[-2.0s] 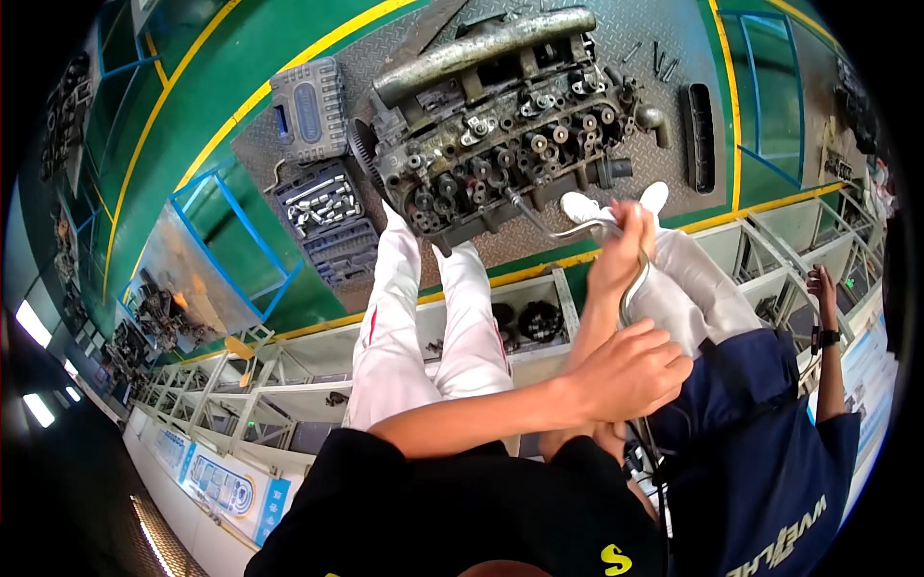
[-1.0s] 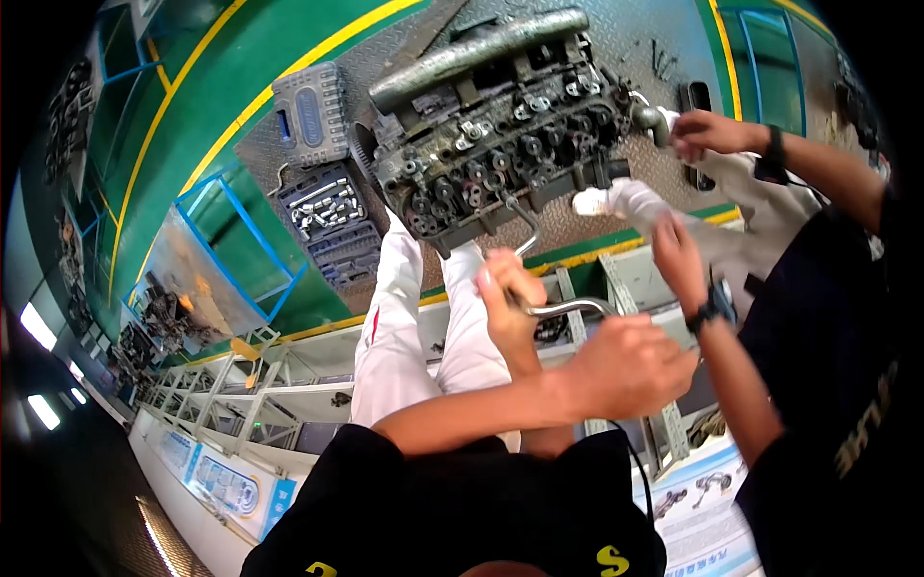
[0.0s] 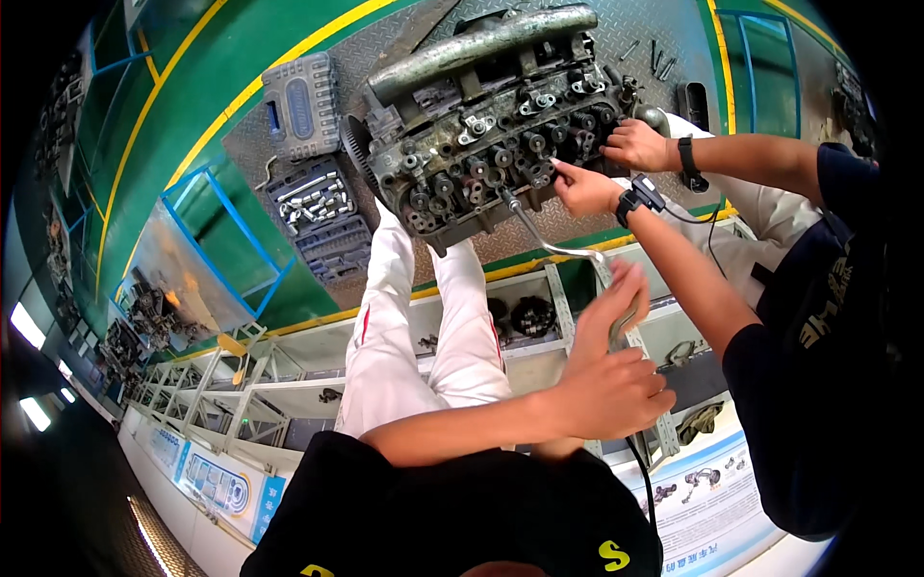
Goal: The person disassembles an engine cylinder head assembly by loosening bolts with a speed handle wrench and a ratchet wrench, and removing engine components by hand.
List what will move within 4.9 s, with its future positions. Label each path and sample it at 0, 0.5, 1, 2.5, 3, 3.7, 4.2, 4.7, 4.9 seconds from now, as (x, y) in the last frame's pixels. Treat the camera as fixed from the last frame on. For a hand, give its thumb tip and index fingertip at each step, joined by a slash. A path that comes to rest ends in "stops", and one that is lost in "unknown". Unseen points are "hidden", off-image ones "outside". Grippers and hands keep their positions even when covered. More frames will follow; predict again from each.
speed handle wrench: (599, 264) (602, 250) (546, 267) (652, 257) (620, 266) (615, 254) (599, 257) (626, 240) (630, 240)
left hand: (657, 405)/(649, 398) (667, 396)/(658, 393) (675, 373)/(665, 372) (727, 360)/(714, 355) (711, 355)/(686, 360) (707, 351)/(678, 358) (709, 348)/(683, 353) (705, 351)/(677, 356) (709, 350)/(685, 352)
right hand: (558, 180)/(566, 176) (563, 168)/(563, 170) (553, 196)/(567, 187) (646, 237)/(631, 256) (596, 246)/(596, 261) (592, 233)/(597, 248) (742, 230)/(743, 219) (648, 186)/(634, 204) (609, 208)/(602, 230)

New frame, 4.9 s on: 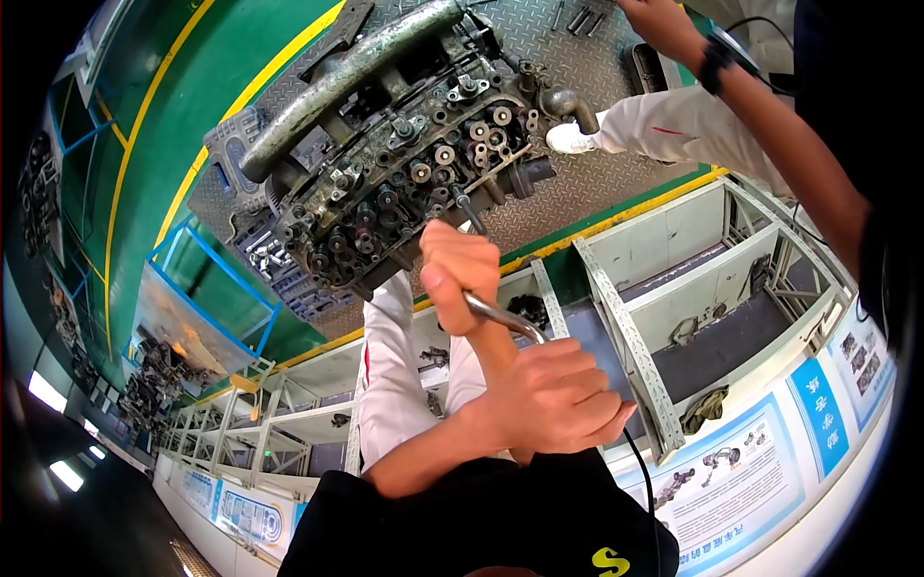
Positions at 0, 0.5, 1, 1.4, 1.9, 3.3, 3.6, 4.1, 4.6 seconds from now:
speed handle wrench: (474, 288) (547, 230) (565, 238) (565, 229) (531, 280) (525, 293) (514, 321) (550, 294) (526, 258)
left hand: (618, 399)/(576, 409) (644, 372)/(604, 376) (644, 379)/(605, 389) (656, 354)/(621, 372) (612, 321)/(600, 309) (377, 352)/(371, 339) (388, 350)/(382, 339) (390, 351)/(384, 340) (379, 347)/(374, 338)
right hand: (430, 261)/(448, 277) (572, 181)/(540, 217) (515, 194)/(509, 208) (504, 207)/(497, 210) (647, 344)/(631, 331) (586, 328)/(595, 319) (621, 328)/(623, 323) (657, 258)/(656, 303) (632, 254)/(657, 275)

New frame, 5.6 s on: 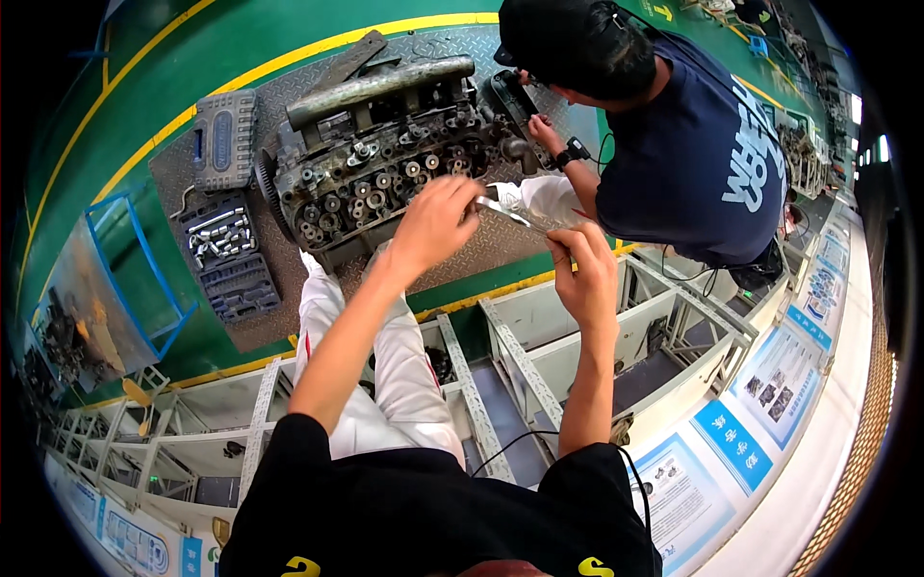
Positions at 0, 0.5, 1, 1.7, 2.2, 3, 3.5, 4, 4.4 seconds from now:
speed handle wrench: (494, 208) (533, 198) (521, 206) (518, 182) (492, 257) (536, 219) (537, 220) (522, 226) (481, 251)
left hand: (475, 218)/(479, 197) (539, 178)/(522, 184) (519, 195)/(503, 200) (521, 171)/(503, 178) (499, 267)/(484, 265) (538, 218)/(532, 226) (541, 223)/(535, 227) (542, 238)/(534, 237) (521, 289)/(518, 283)
right hand: (554, 245)/(557, 237) (577, 242)/(579, 254) (576, 241)/(574, 269) (560, 200)/(537, 227) (574, 209)/(556, 241) (562, 239)/(554, 274) (559, 242)/(556, 274) (562, 258)/(557, 286) (546, 263)/(548, 288)

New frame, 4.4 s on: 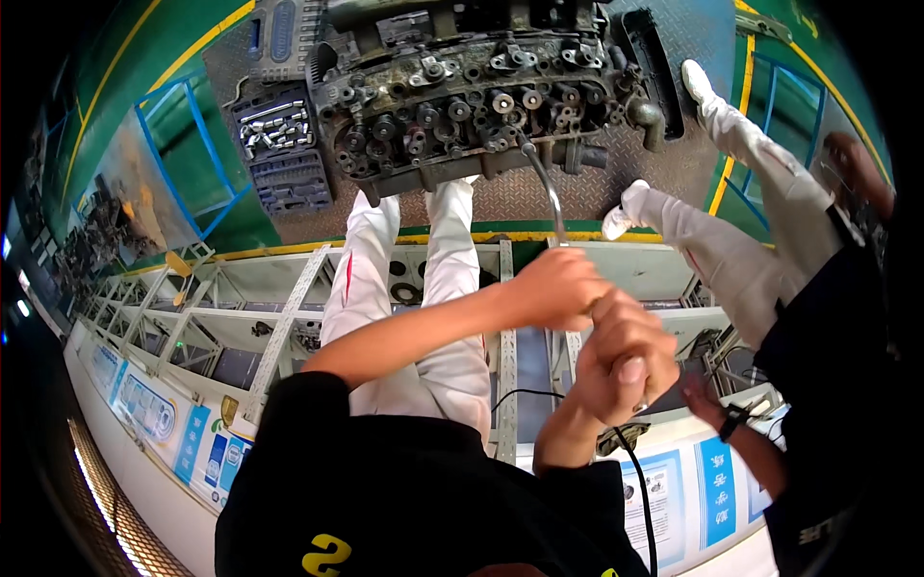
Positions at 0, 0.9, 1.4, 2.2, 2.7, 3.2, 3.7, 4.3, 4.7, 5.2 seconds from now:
speed handle wrench: (562, 252) (604, 253) (596, 262) (487, 343) (325, 278) (288, 278) (285, 285) (289, 291) (279, 288) (277, 289)
long dark bolts: hidden hidden hidden hidden (530, 135) (580, 231) (479, 193) (466, 148) (455, 222) (403, 163)
left hand: (595, 300)/(593, 293) (618, 245)/(606, 245) (612, 245)/(594, 252) (496, 336)/(471, 341) (333, 289)/(324, 290) (286, 293)/(281, 297) (281, 297)/(275, 301) (289, 300)/(283, 306) (280, 296)/(275, 301) (276, 299)/(272, 303)
right hand: (642, 361)/(627, 366) (732, 340)/(700, 361) (745, 352)/(704, 368) (556, 432)/(549, 399) (524, 145)/(535, 129) (592, 257)/(605, 246) (484, 199)/(494, 187) (464, 153)/(478, 155) (473, 229)/(485, 228) (399, 171)/(413, 157)

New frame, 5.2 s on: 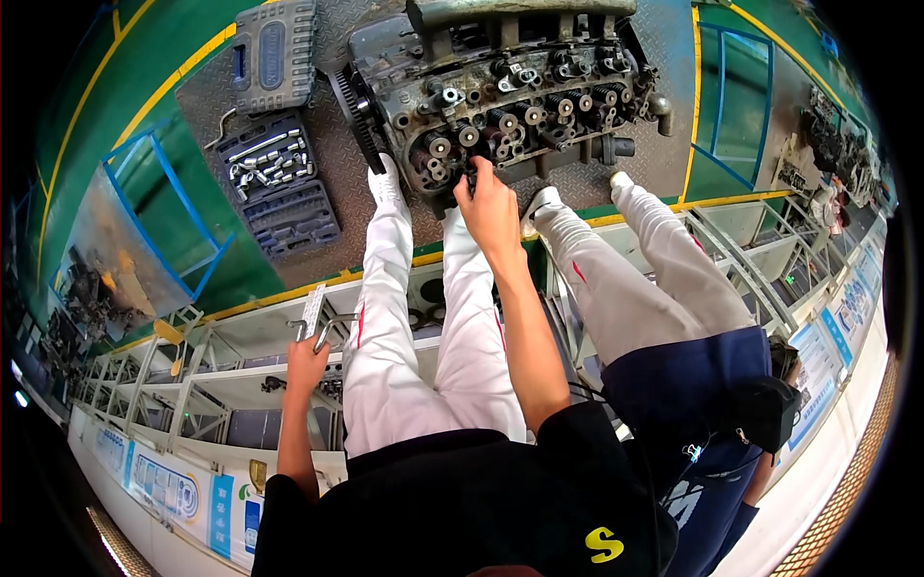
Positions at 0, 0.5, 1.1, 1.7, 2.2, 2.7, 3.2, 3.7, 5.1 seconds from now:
speed handle wrench: (322, 333) (327, 326) (315, 319) (305, 304) (336, 311) (355, 331) (348, 332) (339, 293) (571, 207)
long dark bolts: (469, 173) (468, 174) (554, 213) (676, 181) (636, 68) (620, 35) (612, 25) hidden hidden
left hand: (325, 344)/(319, 350) (330, 338)/(324, 345) (320, 327)/(314, 332) (306, 315)/(296, 324) (329, 325)/(325, 338) (348, 349)/(344, 365) (340, 344)/(340, 351) (331, 305)/(326, 321) (565, 256)/(557, 250)
right hand: (466, 182)/(477, 167) (461, 189)/(475, 183) (571, 228)/(584, 219) (685, 186)/(687, 192) (640, 72)/(646, 73) (630, 45)/(628, 42) (629, 69)/(631, 61) (615, 167)/(611, 162) (550, 241)/(541, 250)

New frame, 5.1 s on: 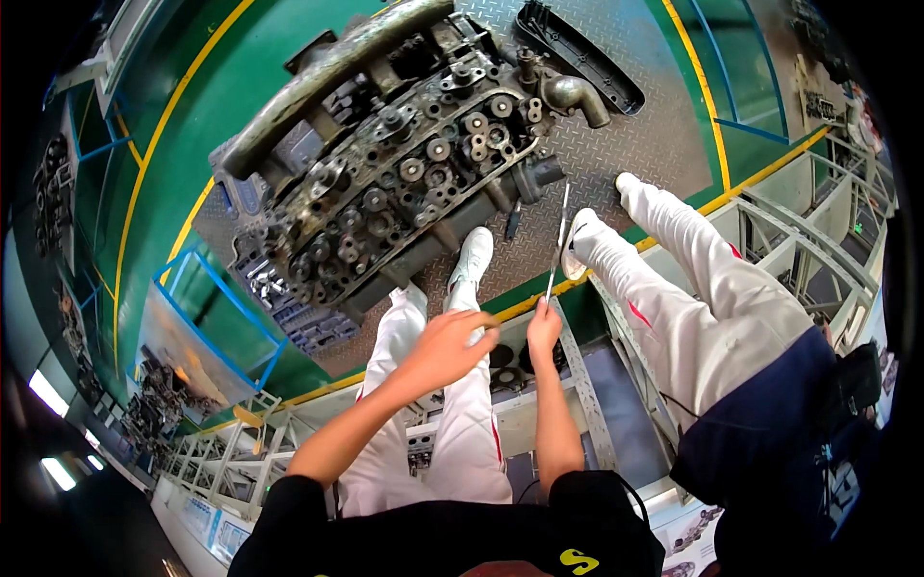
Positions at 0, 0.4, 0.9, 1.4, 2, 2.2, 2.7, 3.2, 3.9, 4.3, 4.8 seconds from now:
speed handle wrench: (557, 252) (545, 163) (545, 165) hidden hidden hidden hidden hidden hidden hidden hidden
left hand: (494, 336)/(492, 327) (378, 368)/(379, 367) (435, 394)/(435, 385) (274, 306)/(266, 294) (301, 273)/(307, 270) (306, 275)/(309, 275) (303, 282)/(312, 274) (300, 290)/(284, 281) (257, 281)/(249, 260) (339, 205)/(336, 165) (325, 193)/(328, 169)
right hand: (545, 297)/(541, 309) (551, 214)/(555, 225) (533, 239)/(532, 235) (613, 146)/(619, 136) (587, 77)/(599, 95) (595, 80)/(609, 103) (604, 81)/(616, 100) (624, 88)/(634, 84) (596, 223)/(603, 216) (573, 248)/(574, 240) (551, 263)/(551, 259)

